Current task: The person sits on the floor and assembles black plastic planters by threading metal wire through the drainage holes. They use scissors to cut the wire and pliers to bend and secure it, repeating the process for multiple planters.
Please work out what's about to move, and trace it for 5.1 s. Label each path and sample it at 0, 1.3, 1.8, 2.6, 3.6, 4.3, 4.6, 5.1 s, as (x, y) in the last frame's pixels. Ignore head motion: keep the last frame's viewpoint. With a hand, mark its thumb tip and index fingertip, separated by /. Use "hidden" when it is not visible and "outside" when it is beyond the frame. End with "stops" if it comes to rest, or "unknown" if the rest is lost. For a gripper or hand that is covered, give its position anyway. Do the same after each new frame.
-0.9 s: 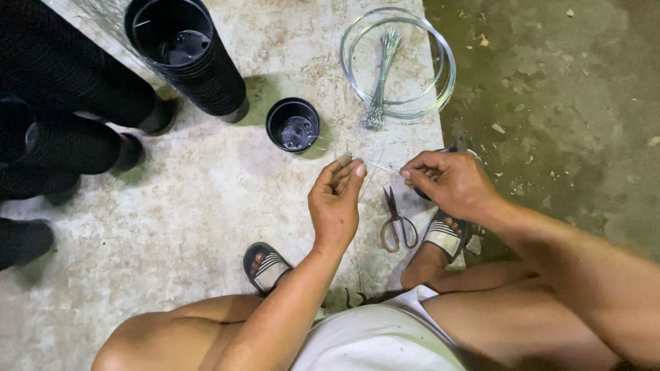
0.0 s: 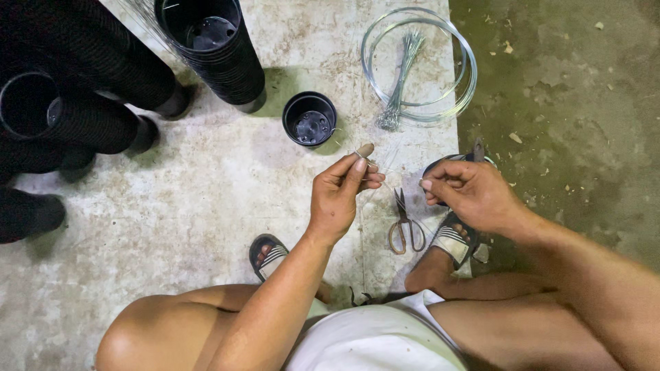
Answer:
thin hooked metal wire: (418, 182) (411, 171) (412, 173) (407, 176) (422, 170) (417, 177) (417, 178) (410, 178)
thin metal wire length: (375, 168) (373, 164) (370, 173) (382, 201) (397, 224) (396, 232) (397, 235) (407, 249)
left hand: (362, 165)/(370, 148) (358, 160)/(357, 150) (359, 163)/(362, 152) (359, 165)/(364, 151) (382, 175)/(388, 159) (382, 171)/(382, 168) (381, 169)/(385, 170) (379, 167)/(388, 169)
right hand: (428, 184)/(424, 188) (432, 183)/(427, 186) (437, 185)/(436, 192) (419, 202)/(423, 192) (438, 176)/(430, 171) (427, 181)/(422, 184) (426, 183)/(421, 184) (421, 182)/(416, 183)

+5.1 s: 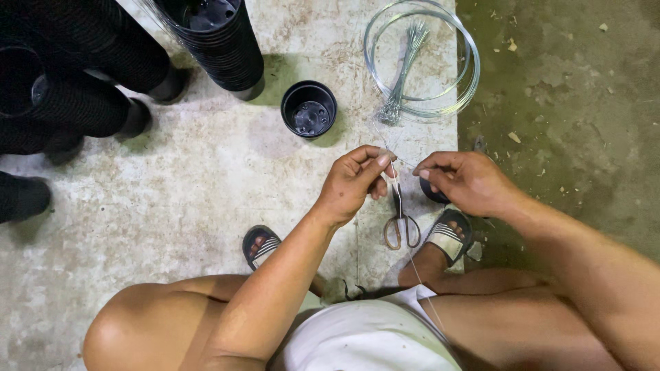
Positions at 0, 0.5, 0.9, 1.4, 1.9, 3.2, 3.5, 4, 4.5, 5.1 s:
small black plastic planter: (308, 108) (308, 108) (308, 108) (308, 108) (308, 108) (308, 108) (327, 108) (325, 107) (340, 106) (429, 120)
thin hooked metal wire: (415, 171) (416, 170) (410, 192) (439, 202) (497, 108) (513, 34) (520, 32) (518, 32) (521, 46) (476, 62)
thin metal wire length: (407, 242) (409, 243) (359, 163) (376, 114) outside stops
left hand: (384, 159)/(392, 161) (387, 158)/(397, 160) (349, 132)/(353, 132) (342, 97)/(343, 92) (305, 87)/(303, 86) (318, 138)/(320, 136) (330, 151)/(324, 146) (324, 141)/(319, 146) (332, 142)/(328, 143) (358, 127)/(360, 117)
right hand: (425, 176)/(420, 177) (428, 173)/(420, 168) (429, 206)/(423, 193) (447, 204)/(442, 198) (514, 146)/(496, 145) (517, 119)/(510, 114) (517, 117)/(512, 110) (523, 118)/(517, 112) (521, 117)/(515, 111) (488, 119)/(485, 112)

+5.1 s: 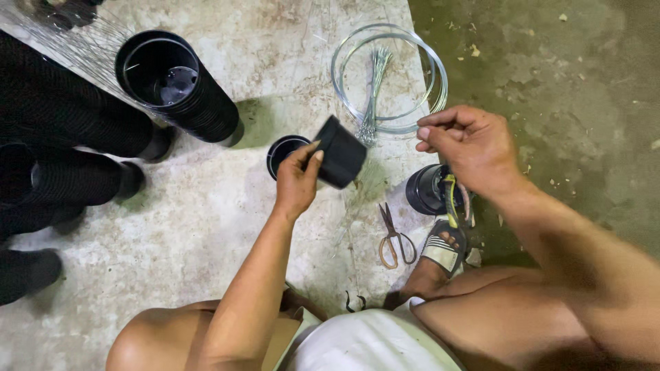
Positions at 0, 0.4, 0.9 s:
small black plastic planter: (338, 153) (378, 190) (363, 205)
thin hooked metal wire: (404, 82) (376, 71) (356, 86)
left hand: (321, 154)/(323, 145) (362, 173)/(366, 161) (370, 182)/(375, 170)
right hand: (427, 132)/(424, 125) (401, 150)/(398, 141) (392, 159)/(389, 151)

